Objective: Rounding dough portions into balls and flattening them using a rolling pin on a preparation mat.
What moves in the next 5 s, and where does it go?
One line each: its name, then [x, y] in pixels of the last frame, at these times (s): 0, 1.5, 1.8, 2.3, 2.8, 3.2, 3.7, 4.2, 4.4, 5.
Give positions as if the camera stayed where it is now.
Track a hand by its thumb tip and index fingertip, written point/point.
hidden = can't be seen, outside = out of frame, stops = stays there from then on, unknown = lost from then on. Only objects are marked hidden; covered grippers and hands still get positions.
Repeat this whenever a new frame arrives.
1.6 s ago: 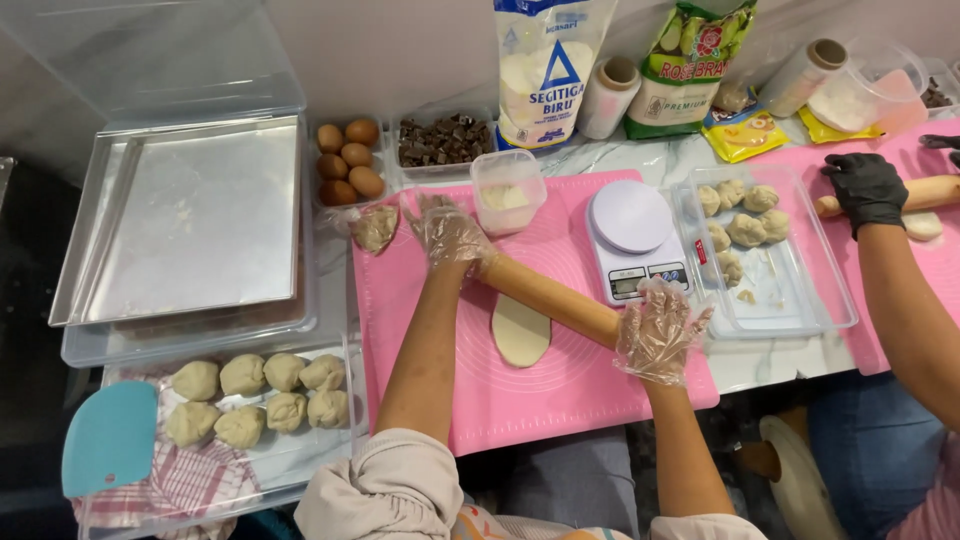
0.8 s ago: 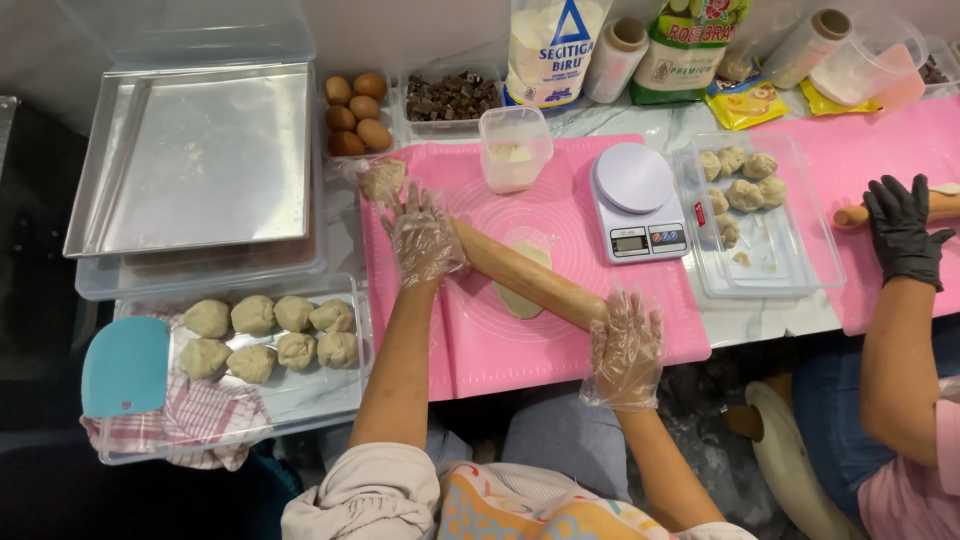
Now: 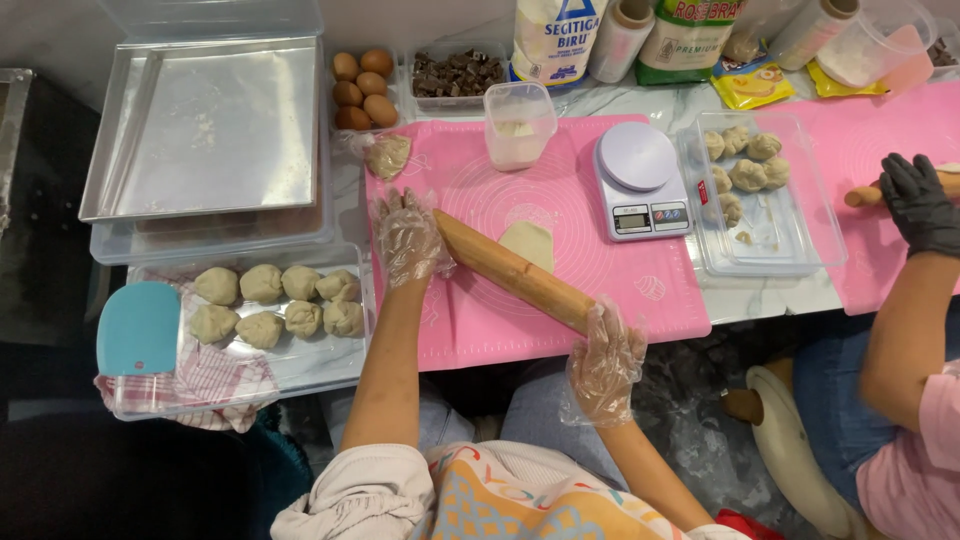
wooden rolling pin: [513, 273] [523, 242] [513, 260] [537, 245] [542, 212] [523, 202] [599, 188] [584, 196] [582, 201] [591, 201]
left hand: [430, 214]/[410, 190] [440, 200]/[423, 181] [430, 217]/[414, 198] [459, 175]/[431, 163] [463, 146]/[426, 130] [482, 203]/[466, 180] [519, 234]/[514, 205] [527, 231]/[527, 222] [533, 234]/[535, 231] [537, 254]/[539, 247]
right hand: [576, 340]/[594, 304] [589, 290]/[605, 257] [574, 321]/[591, 286] [577, 279]/[608, 267] [599, 231]/[610, 210] [561, 261]/[576, 228] [598, 270]/[628, 249] [584, 258]/[612, 243] [584, 257]/[611, 240] [538, 294]/[535, 273]

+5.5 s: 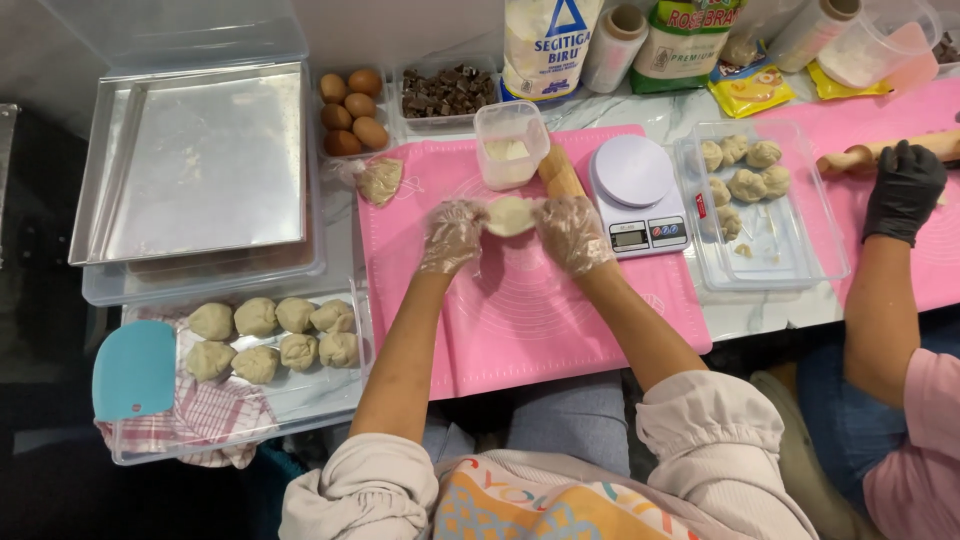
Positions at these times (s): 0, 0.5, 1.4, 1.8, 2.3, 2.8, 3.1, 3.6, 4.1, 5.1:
wooden rolling pin: [582, 228] [584, 231] [519, 275] [515, 269] [512, 288] [514, 277] [520, 263] [524, 240] [518, 273] [516, 273]
flattened dough piece: [509, 216] [510, 269] stops
left hand: [484, 222]/[483, 218] [467, 264]/[471, 262] [422, 224]/[420, 203] [449, 226]/[435, 219] [443, 252]/[428, 231] [442, 229]/[426, 211] [451, 206]/[434, 198] [413, 203]/[416, 170] [441, 223]/[428, 206] [422, 248]/[401, 228]
right hand: [540, 222]/[543, 221] [585, 282]/[608, 256] [575, 294]/[572, 262] [561, 290]/[562, 251] [562, 312]/[563, 281] [569, 285]/[567, 260] [574, 258]/[571, 238] [583, 236]/[588, 197] [570, 296]/[574, 264] [563, 322]/[585, 293]

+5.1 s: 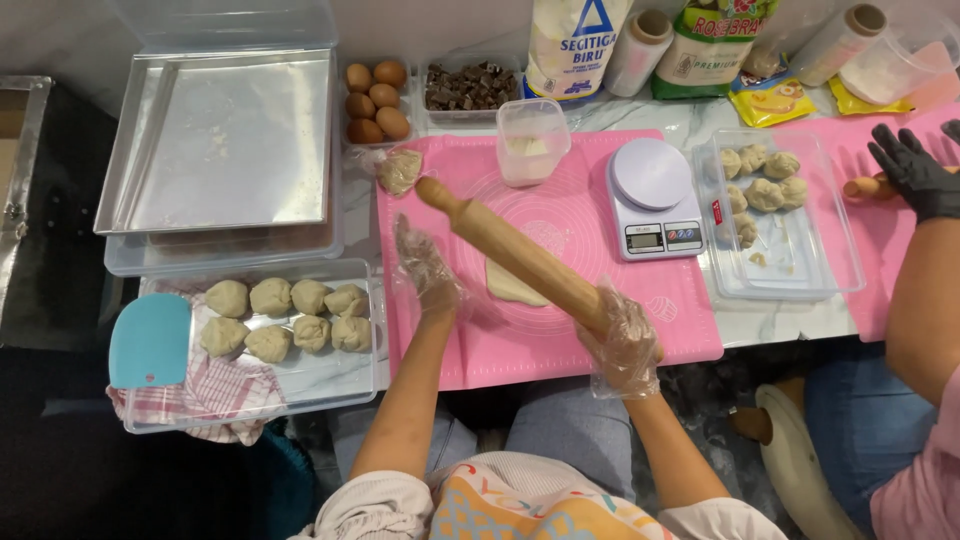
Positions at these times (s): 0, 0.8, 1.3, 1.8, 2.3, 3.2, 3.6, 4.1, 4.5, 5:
wooden rolling pin: [533, 266] [602, 226] stops
flattened dough piece: [519, 276] [533, 275] [543, 279] [538, 306] [523, 254] stops
left hand: [437, 239]/[417, 219] [523, 261]/[515, 250] [550, 264]/[547, 256] [527, 316]/[531, 307] [527, 281]/[530, 277] [468, 270]/[449, 239] [466, 271]/[447, 240] [435, 265]/[423, 235] [440, 270]/[431, 243] [436, 271]/[430, 244]
right hand: [575, 319]/[600, 290] [600, 280]/[629, 266] [567, 265]/[573, 226] [557, 316]/[554, 306] [558, 236]/[548, 232] [539, 150]/[538, 133] [560, 193]/[554, 186] [530, 229]/[534, 227] [502, 313]/[519, 258] [528, 280]/[530, 244]

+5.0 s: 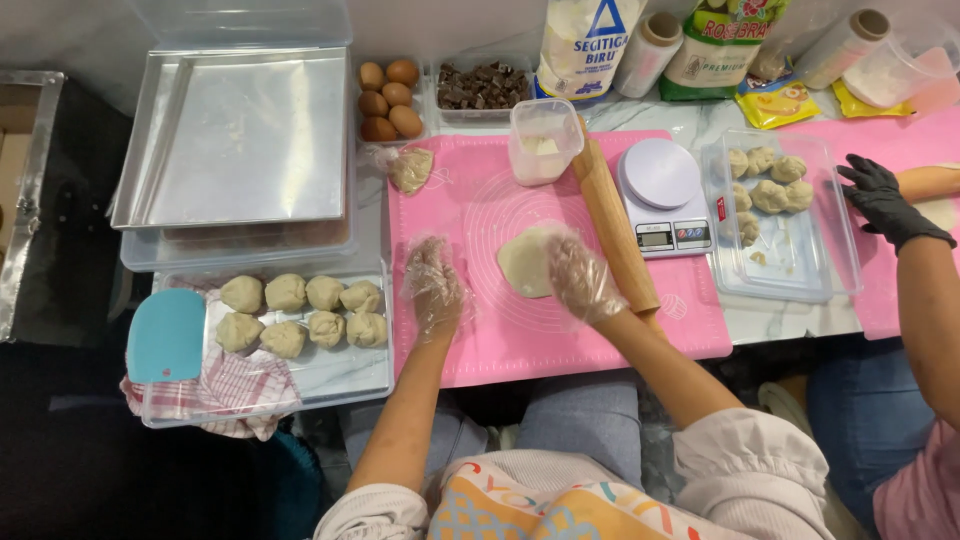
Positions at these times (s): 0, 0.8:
left hand: [446, 274]/[441, 247] [519, 257]/[518, 252]
right hand: [538, 283]/[540, 247] [561, 238]/[556, 236]

